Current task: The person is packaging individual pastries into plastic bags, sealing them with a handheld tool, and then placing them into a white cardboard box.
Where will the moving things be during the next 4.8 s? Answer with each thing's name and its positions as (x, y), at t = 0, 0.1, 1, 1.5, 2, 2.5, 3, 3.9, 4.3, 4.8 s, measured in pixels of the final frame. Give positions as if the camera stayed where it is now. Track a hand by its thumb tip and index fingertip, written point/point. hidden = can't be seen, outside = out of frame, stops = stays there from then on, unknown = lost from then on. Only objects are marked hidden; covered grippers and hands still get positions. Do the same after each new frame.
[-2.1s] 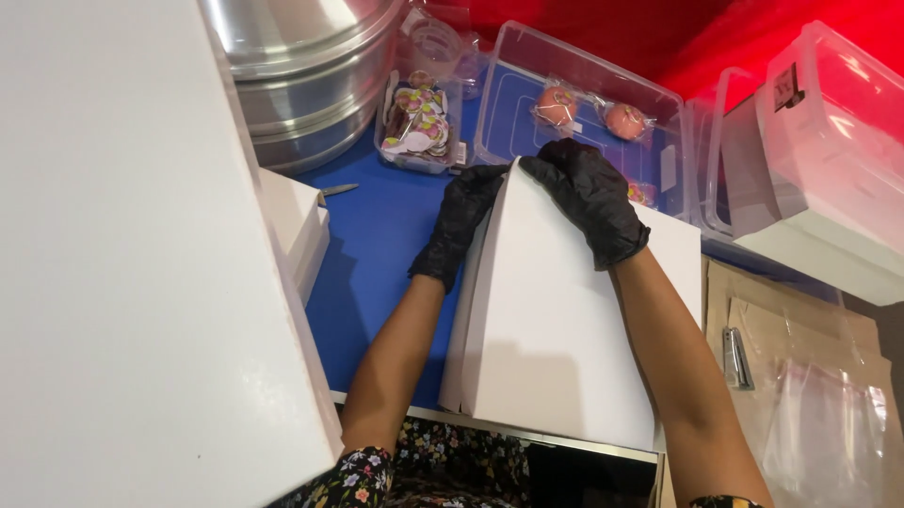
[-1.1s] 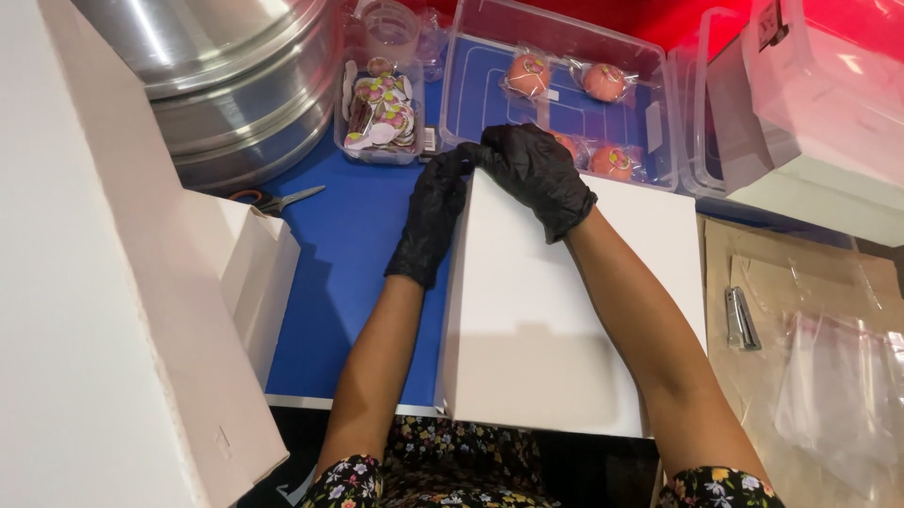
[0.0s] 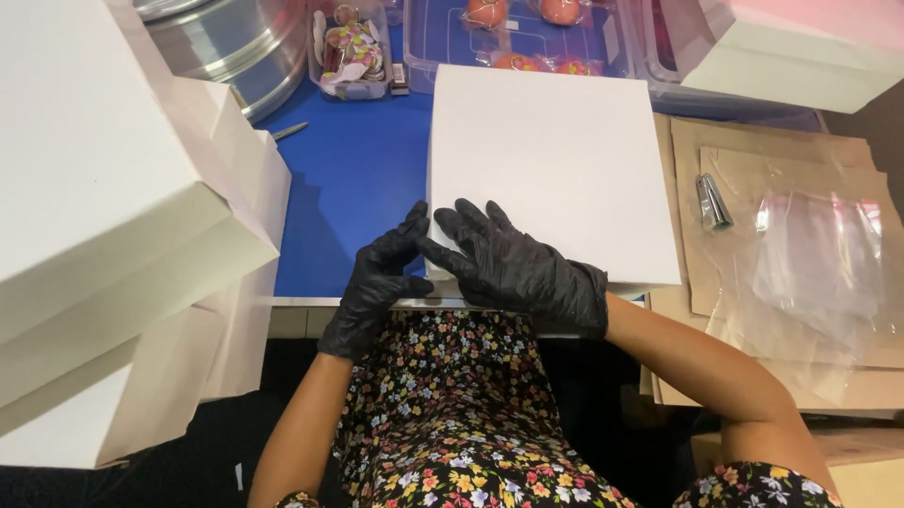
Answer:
white square cardboard box: (548, 176) (547, 175) (550, 177) (540, 184) (521, 215) (505, 240) (538, 249) (545, 265) (545, 266) (549, 272)
left hand: (441, 289)/(429, 220) (442, 288)/(427, 219) (431, 288)/(412, 241) (457, 182)/(425, 136) (428, 300)/(445, 281) (450, 97)/(448, 88) (459, 116)/(458, 108) (464, 119)/(461, 124) (468, 121)/(463, 127) (472, 121)/(470, 126)
right hand: (467, 287)/(425, 249) (464, 284)/(425, 249) (456, 302)/(423, 265) (621, 124)/(634, 121) (547, 92)/(531, 71) (516, 108)/(505, 80) (479, 102)/(483, 98) (455, 98)/(465, 101) (455, 97)/(470, 107) (455, 108)/(464, 107)

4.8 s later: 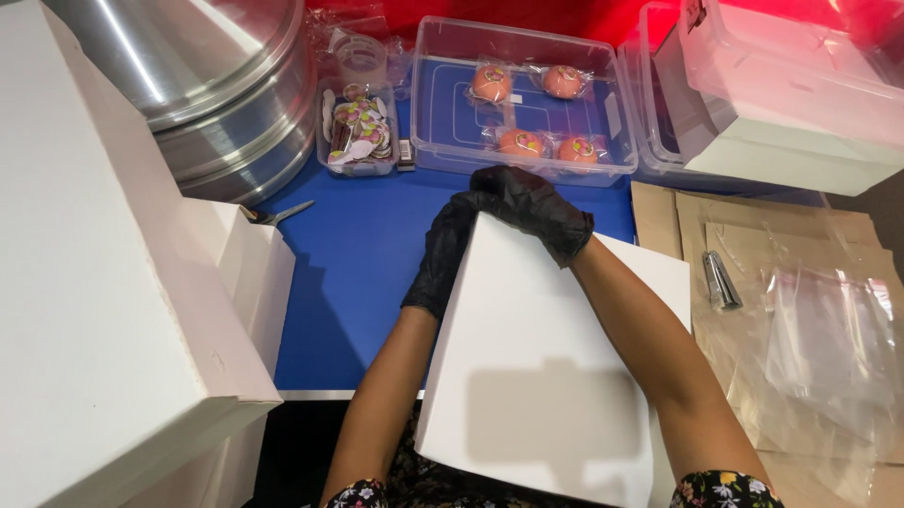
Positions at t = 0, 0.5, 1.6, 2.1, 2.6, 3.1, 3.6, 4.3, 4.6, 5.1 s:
white square cardboard box: (558, 360) (561, 363) (567, 366) (568, 369) (564, 368) (572, 371) (577, 365) (518, 323) (519, 321) (519, 314)
left hand: (479, 201)/(476, 203) (481, 208)/(481, 207) (483, 223)/(482, 217) (490, 234)/(489, 218) (391, 207)/(430, 185) (505, 298)/(473, 238) outside/(625, 426) (555, 468)/(631, 416) (557, 486)/(630, 418) (549, 467)/(635, 399)
right hand: (464, 200)/(473, 197) (462, 206)/(478, 186) (455, 204)/(478, 195) (453, 210)/(474, 199) (460, 218)/(476, 205) (482, 239)/(472, 226) (595, 241)/(587, 221) (495, 211)/(501, 195) (493, 215)/(500, 180) (551, 181)/(576, 200)

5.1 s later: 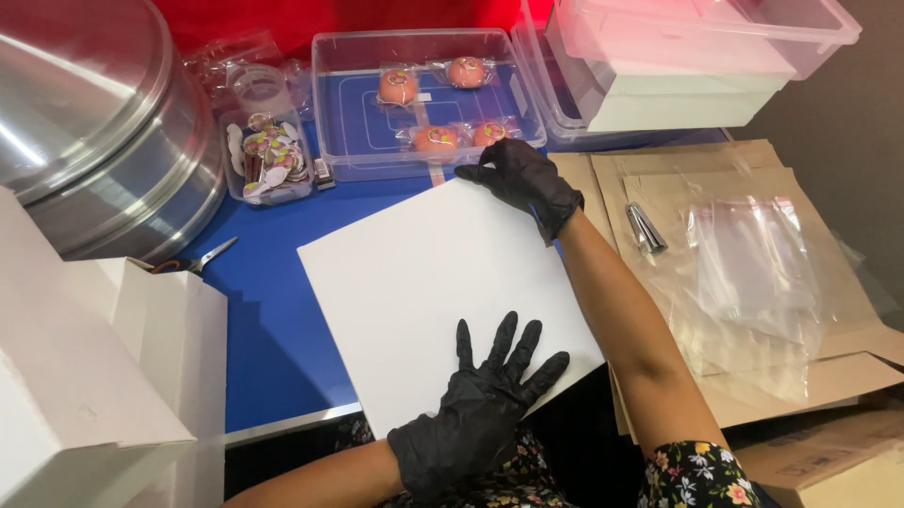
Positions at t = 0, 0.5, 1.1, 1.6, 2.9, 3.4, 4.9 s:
white square cardboard box: (452, 303) (453, 303) (445, 302) (462, 286) (508, 305) stops
left hand: (512, 443)/(567, 359) (532, 418)/(553, 337) (369, 239)/(340, 212) (344, 274)/(321, 255) (377, 220)/(380, 198) (389, 212)/(386, 197) (399, 213)/(388, 196)
right hand: (456, 171)/(487, 184) (479, 171)/(480, 154) (495, 206)/(490, 174) (408, 183)/(403, 163) (394, 189)/(413, 196) (387, 192)/(412, 199) (381, 194)/(407, 194)

